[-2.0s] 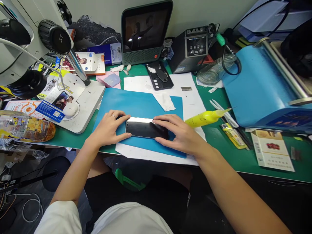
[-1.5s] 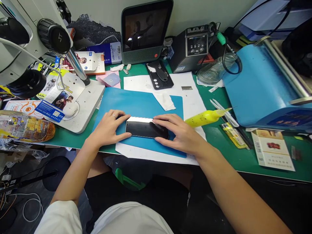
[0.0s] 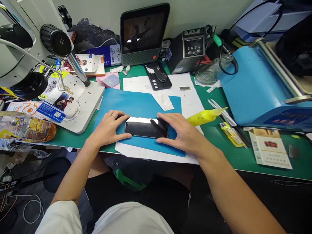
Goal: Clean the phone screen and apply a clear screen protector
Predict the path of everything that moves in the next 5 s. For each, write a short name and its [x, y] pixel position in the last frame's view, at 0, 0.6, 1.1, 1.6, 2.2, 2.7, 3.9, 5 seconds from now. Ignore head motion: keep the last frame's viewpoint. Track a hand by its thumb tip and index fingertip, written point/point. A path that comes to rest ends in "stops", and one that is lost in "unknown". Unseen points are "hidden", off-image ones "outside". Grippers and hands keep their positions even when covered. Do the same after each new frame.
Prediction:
clear glass screen protector: [146, 127] [147, 128] [147, 127] [147, 119] [148, 117] [148, 120] [146, 127] [146, 127]
left hand: [131, 135]/[131, 117] [131, 135]/[130, 117] [132, 137]/[131, 118] [131, 126]/[129, 100] [130, 126]/[136, 107] [130, 128]/[134, 110] [131, 135]/[131, 117] [131, 135]/[131, 117]
right hand: [156, 139]/[155, 114] [159, 137]/[160, 112] [160, 136]/[159, 116] [166, 106]/[158, 112] [171, 104]/[161, 114] [175, 108]/[161, 114] [160, 135]/[159, 117] [160, 136]/[156, 124]

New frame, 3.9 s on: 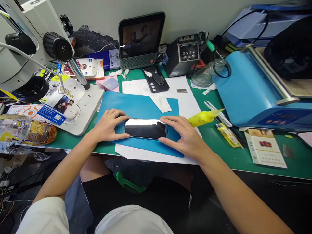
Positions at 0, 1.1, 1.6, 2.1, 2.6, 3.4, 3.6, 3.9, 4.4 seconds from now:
right hand: [159, 137]/[158, 119] [159, 138]/[155, 126] stops

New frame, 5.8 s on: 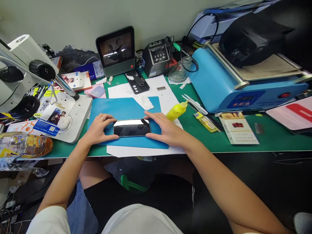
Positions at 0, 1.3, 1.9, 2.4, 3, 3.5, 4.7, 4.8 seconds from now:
white cleaning wipe: [145, 103] [111, 124] [114, 133] [119, 129] [122, 127] [126, 133] [114, 128] [115, 126]
left hand: [118, 138]/[117, 122] [108, 124]/[111, 123] [117, 134]/[119, 131] [130, 147]/[131, 134] [128, 138]/[131, 129] [126, 144]/[130, 131] [122, 143]/[121, 127] [122, 140]/[121, 126]
right hand: [146, 134]/[141, 113] [146, 131]/[141, 116] [146, 132]/[141, 117] stops

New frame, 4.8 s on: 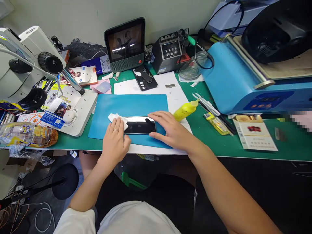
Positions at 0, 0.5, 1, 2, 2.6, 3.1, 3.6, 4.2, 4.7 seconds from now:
white cleaning wipe: [118, 122] [124, 123] [130, 126] [148, 123] [143, 126] [142, 124] [149, 121] [142, 126] [133, 123]
left hand: [124, 136]/[125, 122] [127, 139]/[131, 125] [131, 143]/[137, 128] [155, 144]/[159, 130] [147, 144]/[151, 129] [147, 142]/[150, 129] [153, 140]/[159, 127] [142, 143]/[150, 131] [134, 138]/[143, 127]
right hand: [149, 134]/[145, 116] [149, 134]/[144, 116] [150, 132]/[145, 114] [159, 122]/[149, 112] [159, 123]/[149, 113] [160, 123]/[151, 111] [160, 123]/[152, 109] stops

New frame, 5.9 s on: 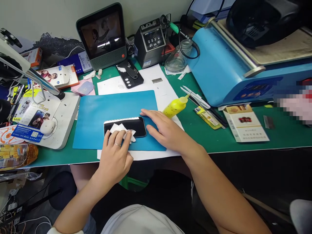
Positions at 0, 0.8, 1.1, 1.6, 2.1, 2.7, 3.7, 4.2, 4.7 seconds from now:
white cleaning wipe: [122, 133] [116, 137] [117, 134] [113, 139] [113, 134] [108, 137] [108, 132] [115, 130] [114, 127]
left hand: [126, 148]/[132, 132] [118, 151]/[125, 134] [121, 150]/[125, 133] [116, 151]/[121, 135] [116, 151]/[120, 134] [110, 146]/[115, 131] [113, 144]/[114, 127] [118, 141]/[120, 125] [120, 137]/[120, 121]
right hand: [148, 125]/[138, 111] [148, 125]/[138, 112] [148, 125]/[137, 111] [148, 126]/[138, 112] [147, 126]/[138, 112] [142, 129]/[137, 114] [145, 130]/[139, 110] stops

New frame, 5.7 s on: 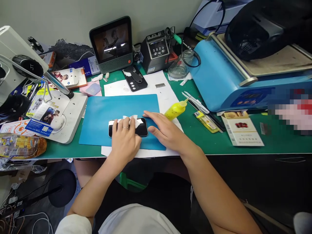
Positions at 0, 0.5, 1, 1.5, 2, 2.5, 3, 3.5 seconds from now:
white cleaning wipe: [132, 122] [127, 124] [133, 122] [138, 135] [140, 130] [138, 125] [114, 134] [116, 127]
left hand: [134, 132]/[133, 118] [133, 136]/[135, 122] [141, 137]/[140, 122] [144, 152]/[145, 134] [146, 147]/[147, 131] [146, 142]/[148, 126] [118, 148]/[120, 131] [123, 144]/[123, 127]
right hand: [147, 129]/[140, 112] [146, 129]/[140, 113] [148, 125]/[140, 114] [151, 124]/[140, 113] [150, 124]/[140, 113] stops

